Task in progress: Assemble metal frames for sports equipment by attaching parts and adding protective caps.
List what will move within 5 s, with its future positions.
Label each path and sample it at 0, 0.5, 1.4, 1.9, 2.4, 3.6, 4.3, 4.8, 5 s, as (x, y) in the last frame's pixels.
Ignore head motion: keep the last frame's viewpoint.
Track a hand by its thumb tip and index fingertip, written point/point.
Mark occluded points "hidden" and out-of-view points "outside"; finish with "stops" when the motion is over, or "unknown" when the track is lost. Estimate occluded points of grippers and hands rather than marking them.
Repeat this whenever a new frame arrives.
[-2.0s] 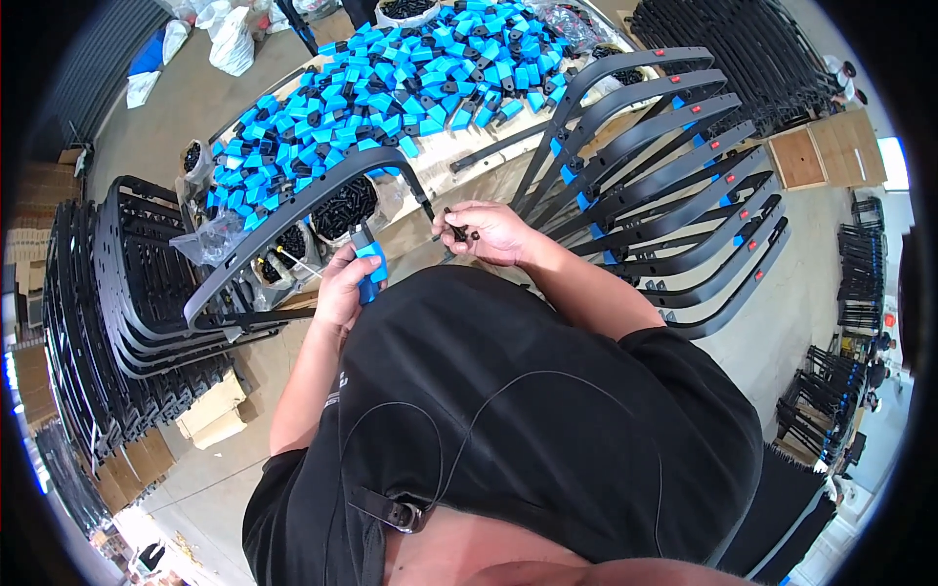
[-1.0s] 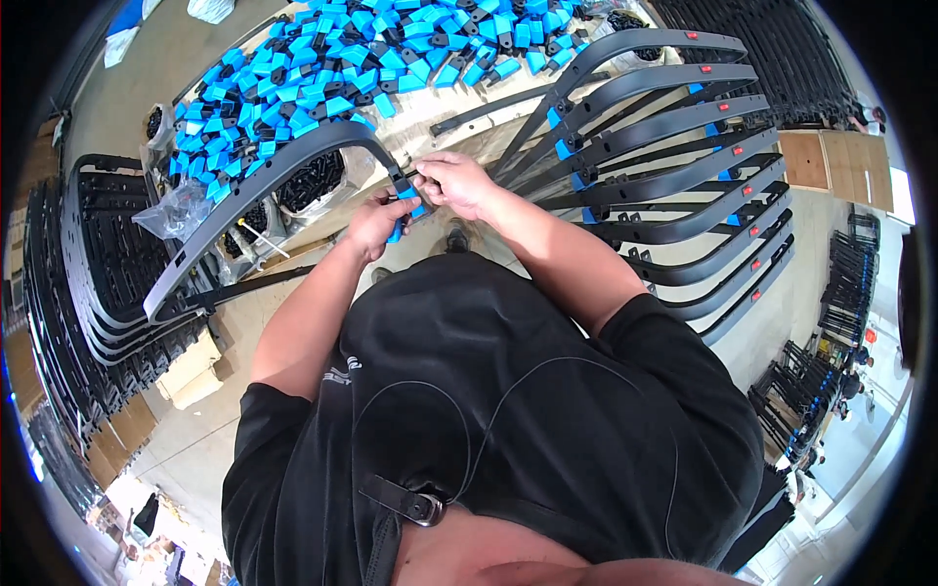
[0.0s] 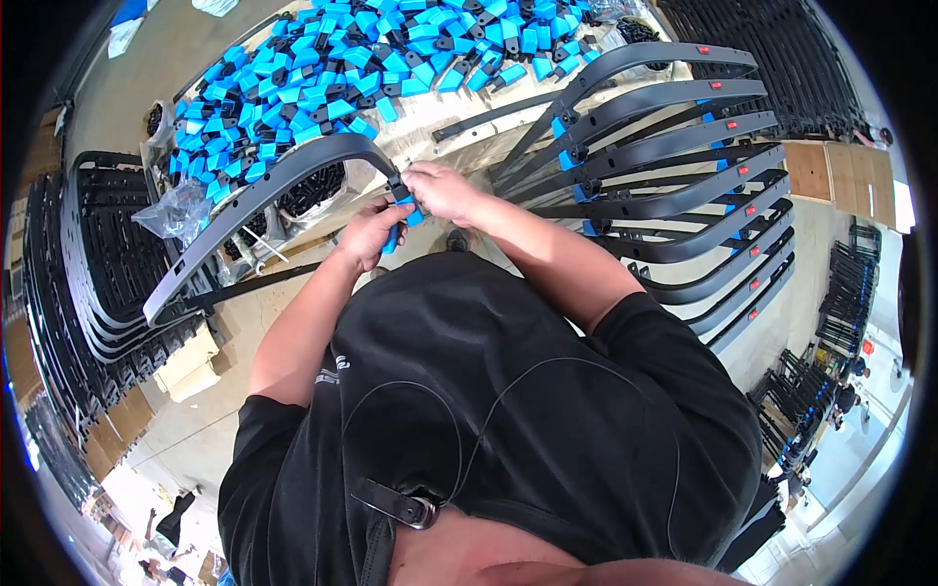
blue and black plastic cap: (407, 207) (397, 189) stops
blue and black plastic cap: (390, 240) (366, 262) hidden hidden (381, 242) (376, 238) (371, 236) (359, 263) (354, 273)
handful of black bolts and nuts: (426, 200) (427, 213) (426, 219) hidden hidden hidden hidden hidden hidden
left hand: (411, 210)/(411, 204) (379, 215)/(383, 212) (401, 217)/(399, 207) (381, 194)/(381, 200) (380, 183)/(387, 203) (385, 189)/(389, 199) (369, 182)/(378, 193) (387, 185)/(389, 201) (371, 221)/(369, 229)
right hand: (404, 172)/(403, 183) (430, 166)/(404, 203) (406, 203)/(405, 214) (403, 193)/(416, 189) (403, 190)/(414, 182) (403, 189)/(413, 181) (402, 190)/(411, 182) (405, 186)/(415, 183) (421, 193)/(423, 195)

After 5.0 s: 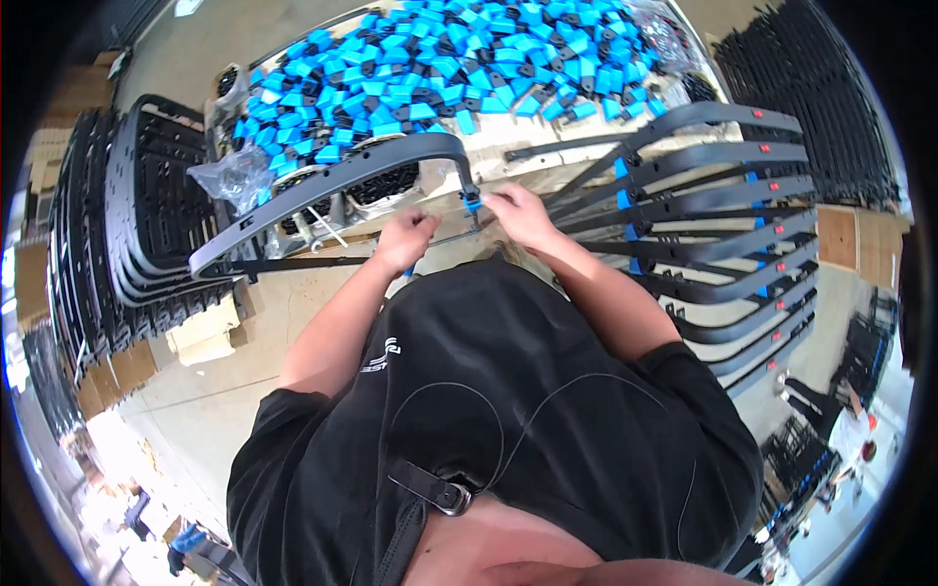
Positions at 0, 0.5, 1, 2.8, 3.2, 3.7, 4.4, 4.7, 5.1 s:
blue and black plastic cap: (409, 270) hidden hidden (271, 288) (269, 289) (273, 282) (250, 288) stops
handful of black bolts and nuts: hidden hidden (290, 297) hidden hidden hidden (268, 302) (263, 301) (268, 269)
left hand: (435, 223)/(430, 230) (388, 270)/(376, 266) (293, 307)/(291, 304) (249, 267)/(253, 275) (254, 266)/(259, 272) (265, 288)/(267, 272) (265, 312)/(262, 302) (263, 307)/(259, 296) (258, 277)/(259, 278)
right hand: (488, 206)/(489, 208) (426, 245)/(415, 242) (292, 296)/(280, 294) (266, 295)/(276, 285) (268, 293)/(274, 289) (277, 286)/(284, 279) (271, 286)/(268, 293) (269, 295)/(266, 296) (271, 274)/(276, 267)

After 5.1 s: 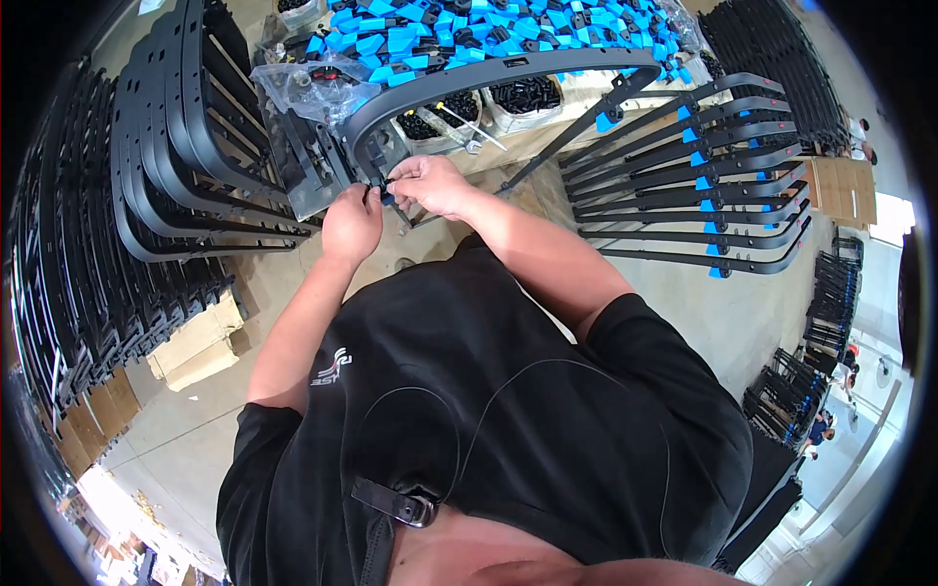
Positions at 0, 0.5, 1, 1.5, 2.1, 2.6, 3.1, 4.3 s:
right hand: (391, 188)/(391, 183) (393, 187)/(393, 177) (383, 179)/(388, 192) (385, 184)/(385, 186) (389, 190)/(384, 181) (382, 177)/(391, 194) (385, 173)/(385, 191) (406, 139)/(421, 133)

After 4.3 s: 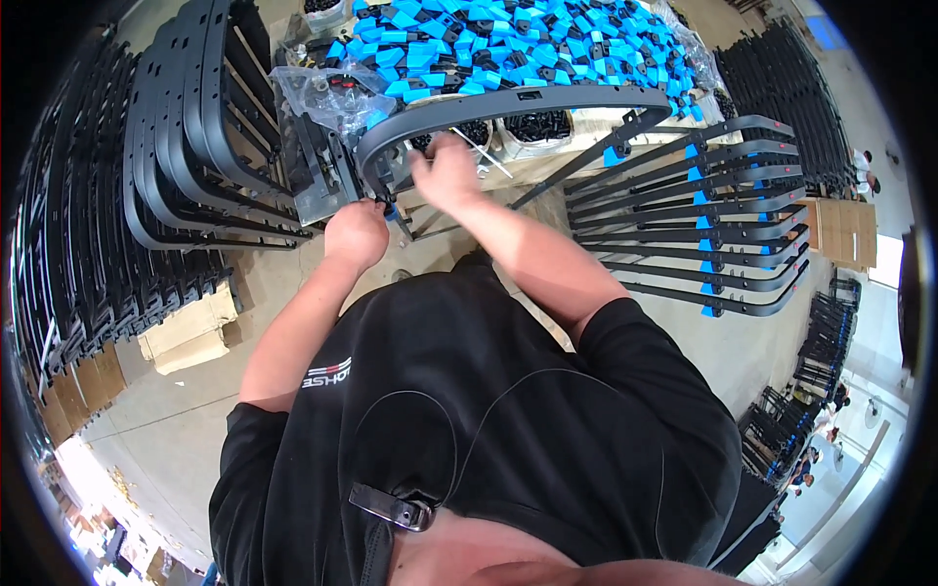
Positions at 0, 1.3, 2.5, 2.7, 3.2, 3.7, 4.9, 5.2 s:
yellow and black T-handle hex key: (463, 138) (378, 219) (354, 214) stops
silver ratchet wrench: hidden (449, 236) (463, 248) (457, 239) (405, 215) (404, 239) (404, 257) (409, 256)
left hand: (382, 206)/(373, 218) (377, 224)/(381, 200) (361, 215)/(351, 200) (359, 208)/(343, 195) (355, 202)/(356, 200) (366, 198)/(359, 202) (364, 204)/(356, 210) (363, 204)/(357, 211)
right hand: (418, 156)/(433, 151) (430, 243)/(422, 247) (452, 256)/(458, 255) (441, 249)/(448, 248) (409, 228)/(416, 214) (394, 223)/(390, 229) (389, 229)/(393, 230) (391, 232)/(395, 234)

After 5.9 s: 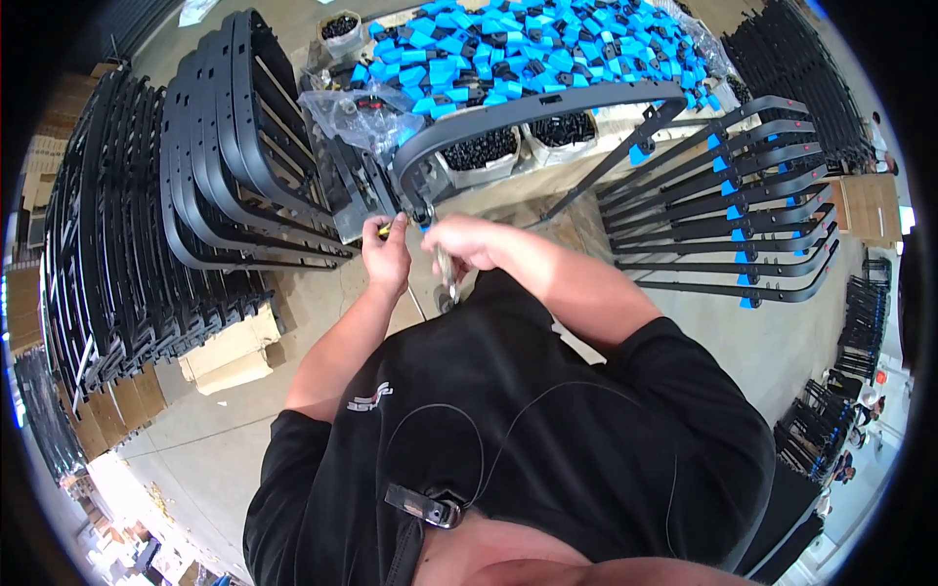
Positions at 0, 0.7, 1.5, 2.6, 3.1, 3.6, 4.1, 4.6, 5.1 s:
yellow and black T-handle hex key: (388, 229) (391, 231) (392, 230) (390, 233) (388, 231) (437, 228) (623, 181) (658, 154) (635, 143)
silver ratchet wrench: (443, 261) (450, 258) (451, 258) (449, 248) (463, 228) (519, 228) (581, 185) (606, 188) (626, 182)
left hand: (400, 217)/(394, 224) (401, 215)/(392, 221) (403, 218)/(395, 224) (424, 251)/(408, 247) (417, 230)/(411, 236) (442, 243)/(446, 245) (588, 192)/(580, 192) (615, 167)/(610, 167) (638, 163)/(630, 161)
right hand: (431, 250)/(436, 253) (436, 255)/(441, 256) (434, 254)/(439, 257) (443, 269)/(455, 254) (456, 238)/(458, 236) (517, 237)/(518, 239) (615, 179)/(598, 190) (658, 153)/(651, 156) (650, 134)/(634, 141)

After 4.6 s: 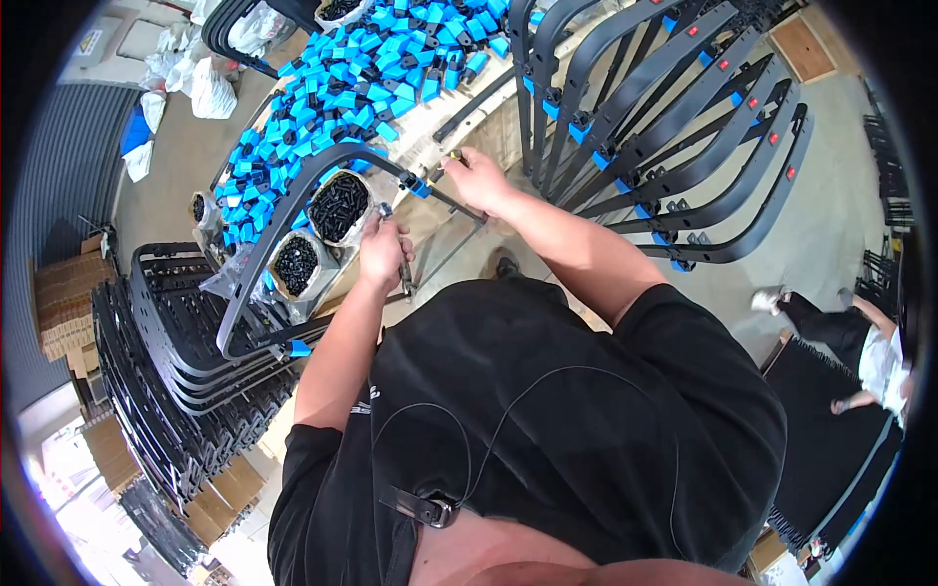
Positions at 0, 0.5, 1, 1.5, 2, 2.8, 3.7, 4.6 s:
yellow and black T-handle hex key: (451, 161) (429, 162) (432, 163) (435, 161) (439, 160) stops
silver ratchet wrench: (397, 246) (407, 232) (413, 220) (445, 229) (392, 190) (406, 204) (436, 223) (439, 224)
left hand: (396, 219)/(398, 219) (409, 204)/(412, 199) (413, 194)/(420, 193) (429, 204)/(428, 210) (413, 192)/(424, 194) (429, 198)/(436, 205) (434, 200)/(432, 206) (441, 211)/(434, 214)
right hand: (443, 165)/(452, 165) (437, 142)/(434, 156) (436, 150)/(438, 158) (431, 151)/(442, 162) (433, 145)/(438, 162) (422, 165)/(439, 163) (424, 165)/(448, 157) (423, 165)/(446, 156)

